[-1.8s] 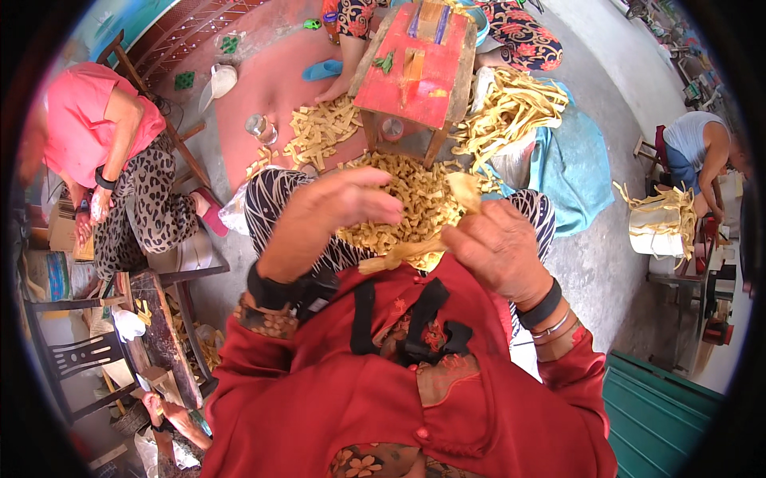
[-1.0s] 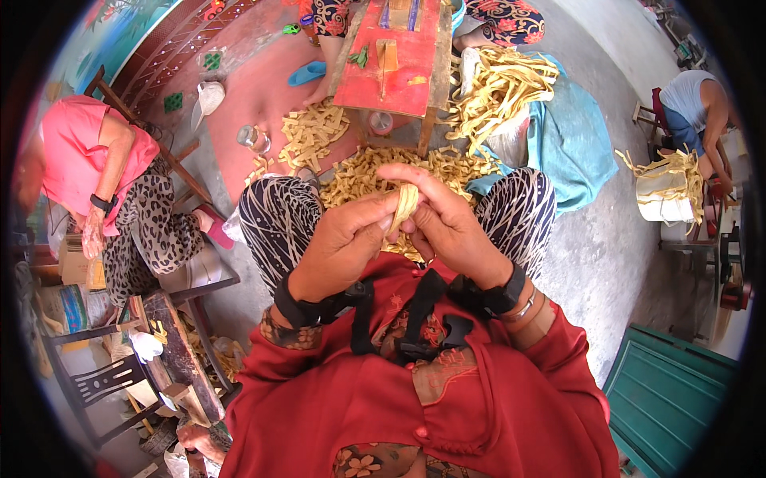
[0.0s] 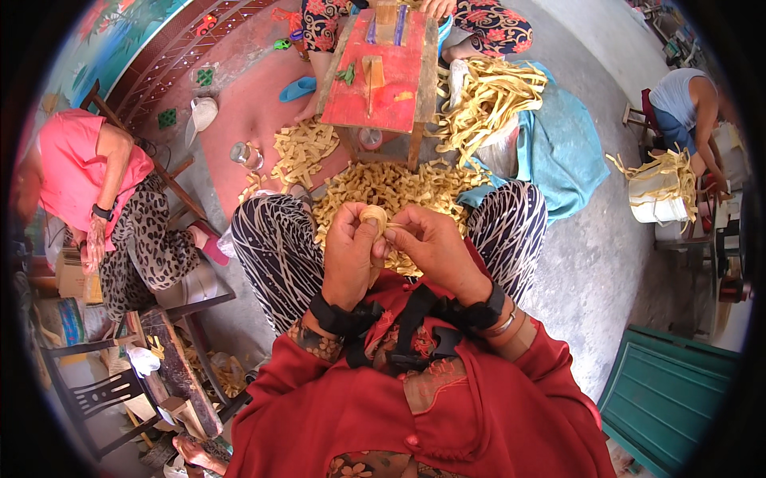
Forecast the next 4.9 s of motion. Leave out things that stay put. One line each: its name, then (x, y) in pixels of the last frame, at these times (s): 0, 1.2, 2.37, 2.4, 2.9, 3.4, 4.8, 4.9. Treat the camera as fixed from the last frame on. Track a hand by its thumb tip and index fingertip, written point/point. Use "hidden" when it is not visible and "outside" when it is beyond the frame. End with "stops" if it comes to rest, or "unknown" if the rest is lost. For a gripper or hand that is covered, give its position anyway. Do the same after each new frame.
short yellow tofu skin strip: (376, 220) (402, 220) (411, 226) (413, 226) (414, 222) (422, 226) (409, 226) (404, 220)
left hand: (376, 217)/(375, 213) (401, 237)/(397, 212) (403, 237)/(408, 222) (403, 239)/(408, 222) (402, 240)/(403, 217) (403, 239)/(405, 220) (391, 232)/(389, 232) (385, 219)/(385, 219)
right hand: (392, 232)/(394, 236) (403, 218)/(405, 216) (424, 212)/(421, 218) (426, 211)/(423, 217) (434, 213)/(424, 220) (409, 234)/(405, 244) (427, 221)/(428, 223) (421, 207)/(423, 212)

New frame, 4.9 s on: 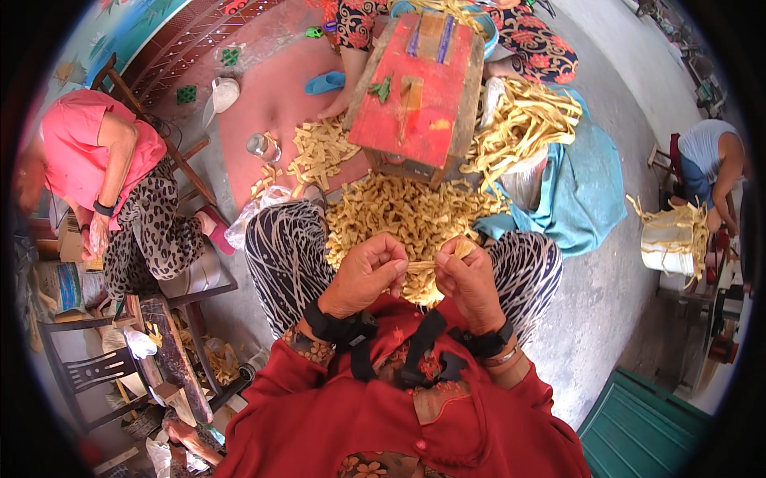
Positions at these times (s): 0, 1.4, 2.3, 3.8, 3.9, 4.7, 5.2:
long yellow tofu skin strip: hidden hidden hidden (491, 167) (479, 178) (440, 286) (433, 277)
left hand: (404, 262)/(403, 260) (398, 253)/(392, 249) (424, 268)/(426, 248) (428, 276)/(429, 259) (438, 264)/(440, 255) (430, 296)/(449, 262) (401, 231)/(416, 212)
right hand: (442, 254)/(443, 258) (443, 219)/(452, 217) (548, 133)/(546, 143) (515, 208)/(509, 206) (508, 216)/(502, 214) (435, 302)/(439, 288) (447, 275)/(412, 286)

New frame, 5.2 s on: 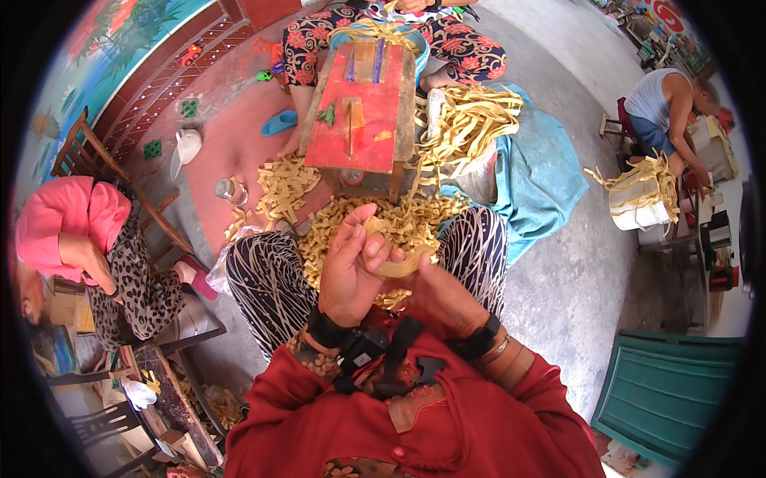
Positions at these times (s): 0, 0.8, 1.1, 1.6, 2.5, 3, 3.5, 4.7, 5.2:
long yellow tofu skin strip: (399, 266) (425, 246) (440, 228) (458, 221) (410, 253) (388, 251) (399, 261) (407, 243) (391, 238)
left hand: (359, 228)/(369, 209) (319, 250)/(325, 243) (294, 246)/(299, 241) (304, 229)/(310, 227) (392, 241)/(385, 259) (391, 255)/(388, 244) (390, 261)/(400, 238) (354, 216)/(387, 219) (374, 221)/(388, 231)
right hand: (412, 264)/(384, 284) (524, 187)/(510, 189) (554, 180)/(537, 177) (592, 175)/(572, 171) (423, 230)/(411, 223) (403, 246)/(400, 257) (414, 258)/(406, 257) (443, 242)/(449, 252) (411, 250)/(413, 248)

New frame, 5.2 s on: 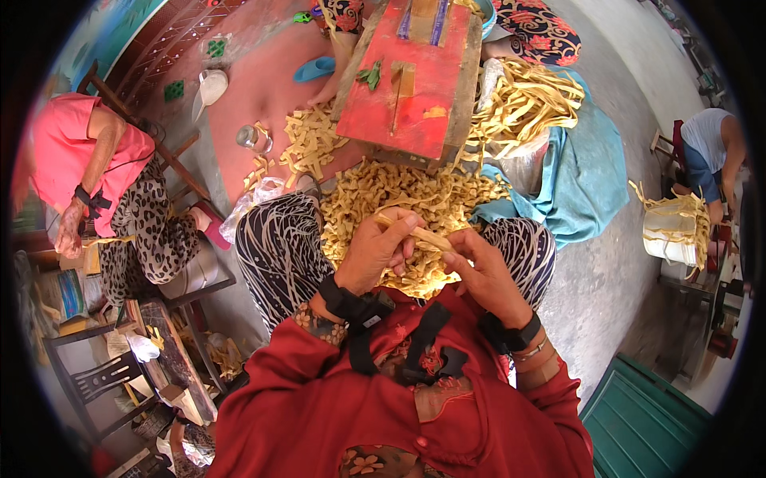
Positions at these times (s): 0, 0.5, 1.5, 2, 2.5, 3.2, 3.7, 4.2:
long yellow tofu skin strip: (426, 237) (398, 201) (409, 230) (379, 244) (395, 300) (423, 293) (414, 252) (399, 251)
left hand: (410, 216)/(424, 226) (376, 182)/(375, 184) (393, 221)/(410, 231) (381, 272)/(382, 262) (390, 298)/(404, 267) (398, 258)/(437, 259) (348, 216)/(394, 223) (389, 228)/(396, 242)
right hand: (445, 254)/(448, 251) (430, 214)/(441, 226) (351, 291)/(356, 287) (392, 239)/(384, 248) (410, 294)/(411, 289) (456, 257)/(437, 240) (449, 264)/(451, 264) (417, 274)/(427, 271)

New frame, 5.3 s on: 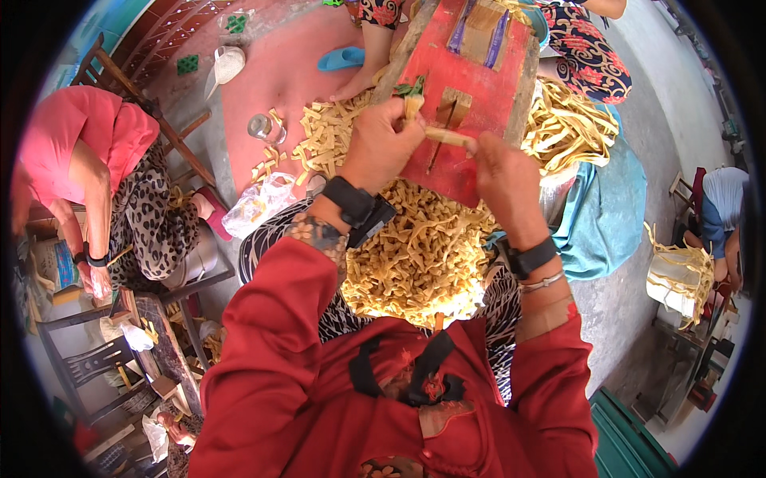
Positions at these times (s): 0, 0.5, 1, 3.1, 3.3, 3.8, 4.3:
long yellow tofu skin strip: (445, 136) (411, 279) (410, 321) (423, 304) (408, 295) (454, 147) (394, 270)
left hand: (412, 120)/(410, 122) (401, 266)/(412, 286) (400, 329)/(389, 346) (408, 289)/(418, 291) (392, 282)/(397, 280) (424, 133)/(425, 137) (394, 234)/(382, 240)
right hand: (472, 144)/(485, 159) (362, 357)/(375, 349) (423, 299)/(412, 306) (429, 314)/(433, 312) (427, 311)/(442, 316) (483, 162)/(502, 177) (422, 270)/(422, 268)

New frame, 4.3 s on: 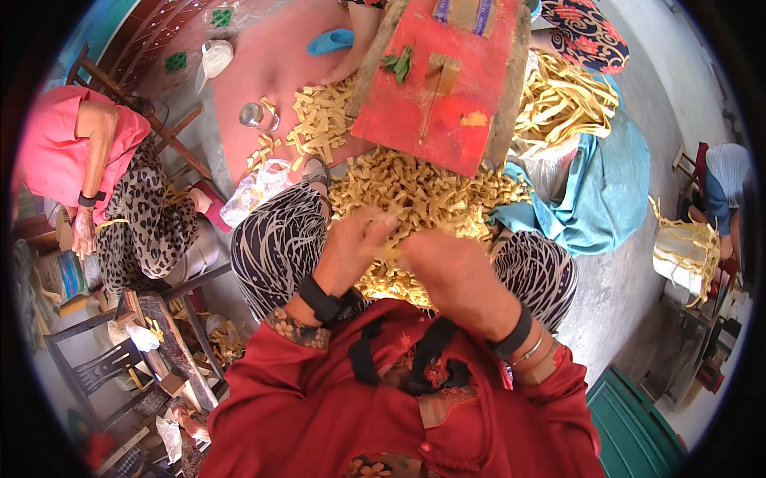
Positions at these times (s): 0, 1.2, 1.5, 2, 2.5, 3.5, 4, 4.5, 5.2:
long yellow tofu skin strip: (393, 252) (393, 304) (422, 326) (430, 308) (428, 292) (412, 260) (444, 99) (420, 241) (397, 299)
left hand: (392, 214)/(380, 221) (390, 315)/(391, 302) (429, 335)/(442, 281) (412, 285)/(448, 276) (377, 257)/(428, 273) (391, 232)/(387, 238) (418, 84)/(412, 96) (395, 237)/(388, 242) (395, 306)/(399, 309)
right hand: (422, 251)/(422, 249) (412, 316)/(407, 311) (441, 315)/(421, 308) (466, 298)/(443, 257) (480, 299)/(472, 297) (438, 276)/(455, 289) (475, 119)/(491, 132) (393, 284)/(386, 273) (412, 290)/(405, 285)

